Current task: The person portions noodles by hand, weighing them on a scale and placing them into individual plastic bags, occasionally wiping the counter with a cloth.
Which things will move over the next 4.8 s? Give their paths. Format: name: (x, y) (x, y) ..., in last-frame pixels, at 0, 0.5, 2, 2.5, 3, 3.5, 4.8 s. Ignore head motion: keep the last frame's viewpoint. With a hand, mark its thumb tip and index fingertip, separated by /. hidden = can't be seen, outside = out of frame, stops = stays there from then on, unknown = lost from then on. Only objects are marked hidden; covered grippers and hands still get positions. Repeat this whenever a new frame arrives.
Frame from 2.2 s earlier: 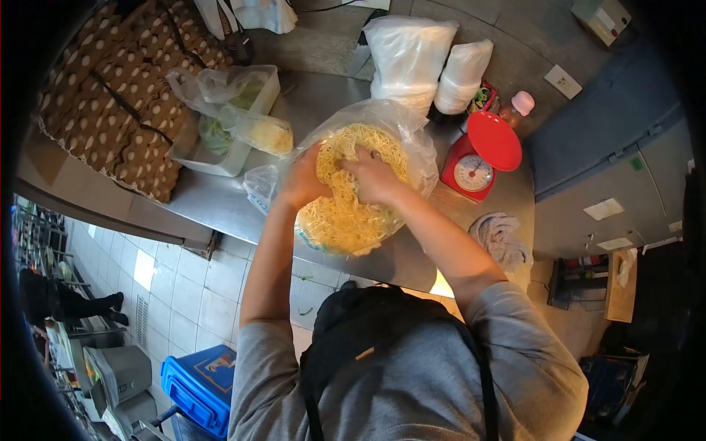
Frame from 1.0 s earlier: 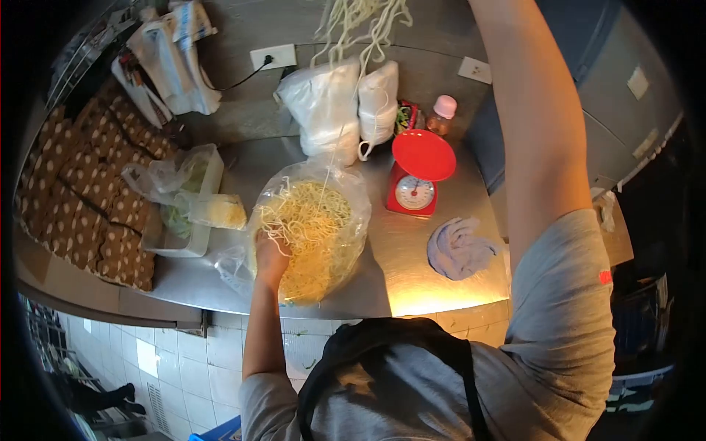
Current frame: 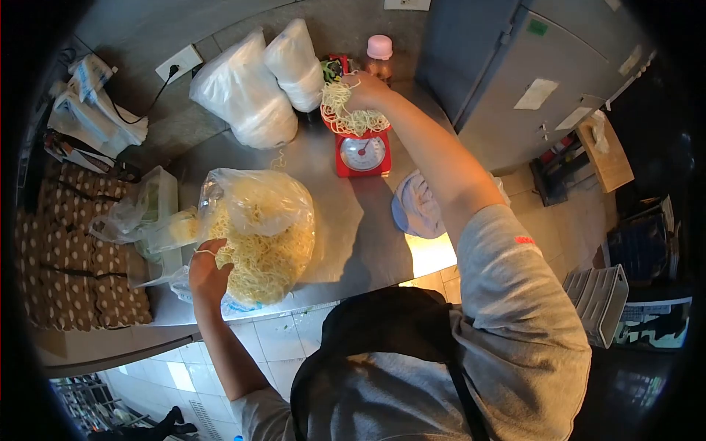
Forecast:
small clear plastic bag: hidden hidden outside (407, 173) (361, 256) (351, 245) (378, 161)
blue-grey cloth: (417, 206) (417, 206) (436, 200) (430, 206) (422, 215) stops
left hand: (229, 268)/(223, 243) (220, 261)/(214, 252) outside (398, 238)/(407, 228) (343, 236)/(345, 222) (326, 235)/(325, 224) (376, 181)/(366, 151)
right hand: (348, 111)/(345, 85) (350, 103)/(344, 81) (420, 213)/(429, 209) (451, 197)/(446, 165) (384, 241)/(385, 198) (381, 273)/(380, 256) (356, 96)/(354, 82)

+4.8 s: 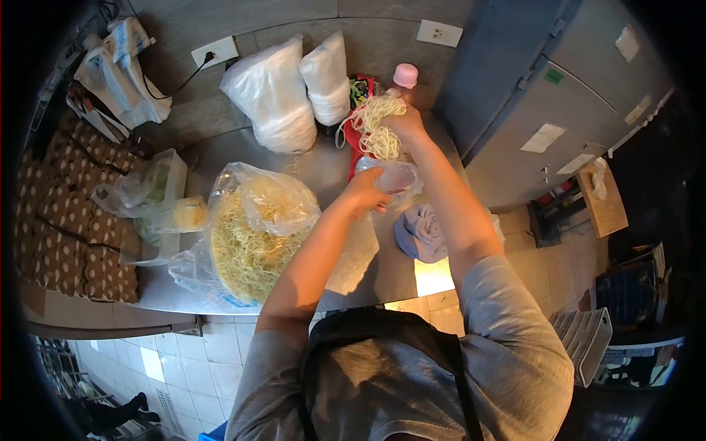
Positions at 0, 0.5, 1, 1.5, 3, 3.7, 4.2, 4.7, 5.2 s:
handful of yellow noodles: (377, 123) (377, 167) (388, 220) (372, 225) (372, 224) (265, 181) (183, 171) (185, 192) (185, 192)
small clear plastic bag: (392, 182) (366, 209) (392, 208) (374, 219) (372, 217) (241, 159) (173, 157) (176, 184) (176, 184)
left hand: (387, 201)/(382, 171) (374, 181)/(377, 169) (384, 222)/(390, 175) (365, 220)/(366, 183) (365, 215)/(368, 185) (164, 186)/(166, 158) (174, 304)/(170, 293) (225, 278)/(212, 264) (234, 273)/(190, 253)
right hand: (380, 118)/(380, 105) (381, 183)/(380, 158) (378, 226)/(371, 215) (373, 204)/(363, 204) (378, 209)/(370, 191) (250, 102)/(259, 98) (177, 152)/(176, 151) (245, 252)/(232, 245) (227, 177)/(222, 171)

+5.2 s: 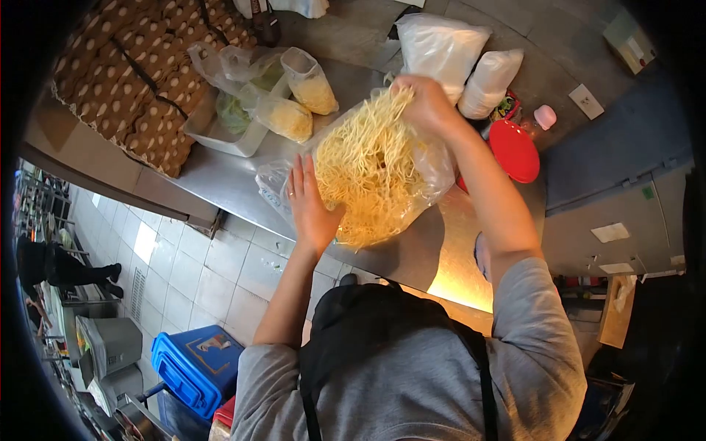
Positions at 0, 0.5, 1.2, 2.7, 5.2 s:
handful of yellow noodles: hidden hidden hidden (361, 174) (577, 111)
left hand: (339, 202)/(309, 156) (367, 184)/(362, 138) (357, 176)/(354, 130) (340, 178)/(342, 147) (349, 187)/(362, 158)
right hand: (396, 108)/(395, 100) (383, 178)/(369, 160) (384, 175)/(371, 156) (374, 189)/(362, 160) (582, 72)/(581, 67)

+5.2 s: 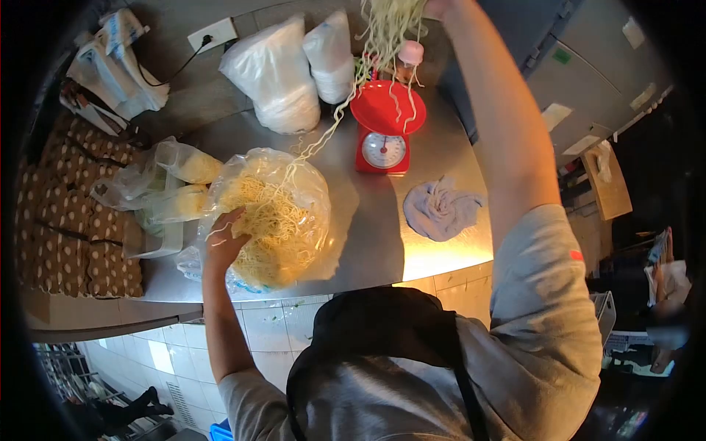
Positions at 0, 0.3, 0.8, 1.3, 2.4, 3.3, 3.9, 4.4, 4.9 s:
handful of yellow noodles: (392, 31) (381, 98) (388, 107) stops
blue-grey cloth: (441, 208) (441, 208) (441, 208) (441, 208) (441, 208) (441, 208) (441, 208) (441, 208) (428, 218)
left hand: (247, 240)/(243, 210) (223, 248)/(222, 224) (248, 216)/(255, 215) (246, 196)/(248, 185) (271, 225)/(265, 203) (298, 203)/(294, 191) (291, 207)/(290, 204) (231, 210)/(240, 201) (194, 242)/(209, 218)
right hand: outside (380, 94)/(380, 65) (395, 95)/(375, 73) (290, 172)/(281, 168) outside (323, 126)/(312, 123) (299, 140)/(296, 143) (400, 79)/(401, 74) (415, 224)/(413, 213)

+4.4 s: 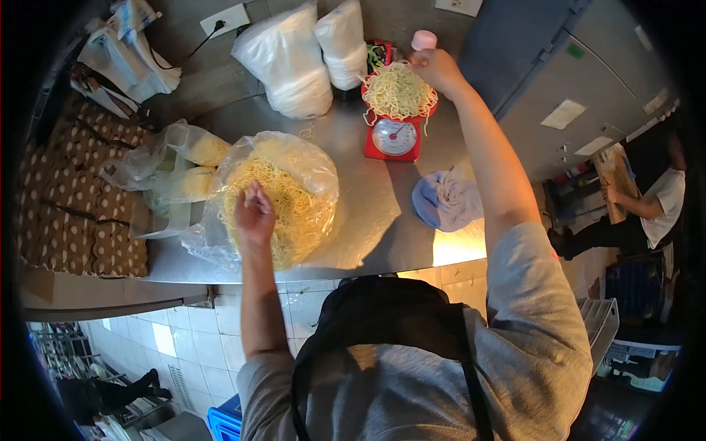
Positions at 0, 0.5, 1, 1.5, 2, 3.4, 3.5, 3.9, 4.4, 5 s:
large plastic bag of noodles: (278, 200) (278, 200) (278, 200) (256, 201) (266, 204) (275, 198) stops
blue-grey cloth: (446, 200) (435, 206) (403, 211) (331, 222) (331, 222) (331, 222) (331, 222) (437, 200) (450, 196) (446, 202)
left hand: (238, 191)/(248, 182) (199, 220)/(215, 197) (203, 287)/(211, 266) (265, 251)/(259, 237) (208, 266)/(198, 263) (238, 207)/(238, 199) (244, 189)/(242, 177) (322, 62)/(312, 38) (327, 12)/(324, 10) outside
right hand: (411, 66)/(413, 61) (423, 213)/(422, 201) (302, 141)/(299, 139) (264, 144)/(263, 141) (309, 240)/(306, 239) (288, 234)/(275, 227) (290, 223)/(277, 212) (426, 224)/(433, 202) (428, 223)/(437, 199) (438, 218)/(446, 196)

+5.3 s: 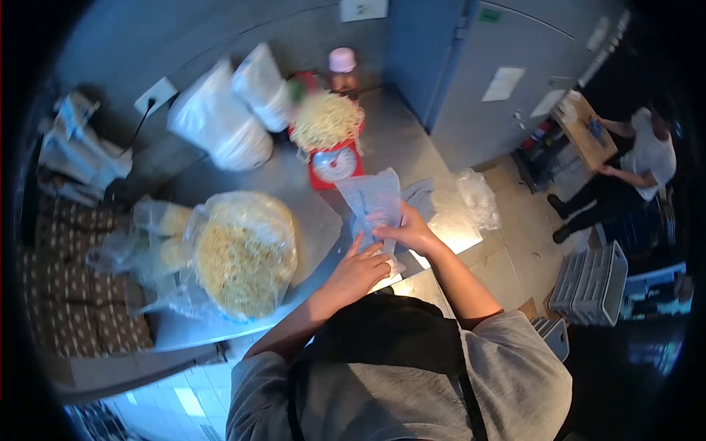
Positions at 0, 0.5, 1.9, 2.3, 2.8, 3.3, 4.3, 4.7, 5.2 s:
handful of yellow noodles: (327, 121) (327, 121) (322, 121) (318, 131) (324, 128) (344, 175) (354, 222) (353, 228) (332, 247)
small clear plastic bag: (373, 209) (362, 261) (348, 234) (348, 216) (374, 186) (360, 215) (339, 223) (338, 228) (329, 237)
left hand: (387, 281)/(388, 269) (321, 238)/(316, 234) (330, 260)/(330, 236) (327, 237)/(328, 210) (353, 206)/(351, 179) (354, 184)/(356, 177) (328, 228)/(317, 187) (327, 228)/(316, 183) (319, 231)/(313, 187)
right hand: (381, 226)/(376, 206) (370, 243)/(368, 210) (317, 120)/(333, 74) (321, 146)/(303, 118) (327, 127)/(316, 109) (342, 190)/(338, 168) (339, 221)/(328, 216) (352, 217)/(348, 213) (342, 222)/(332, 220)

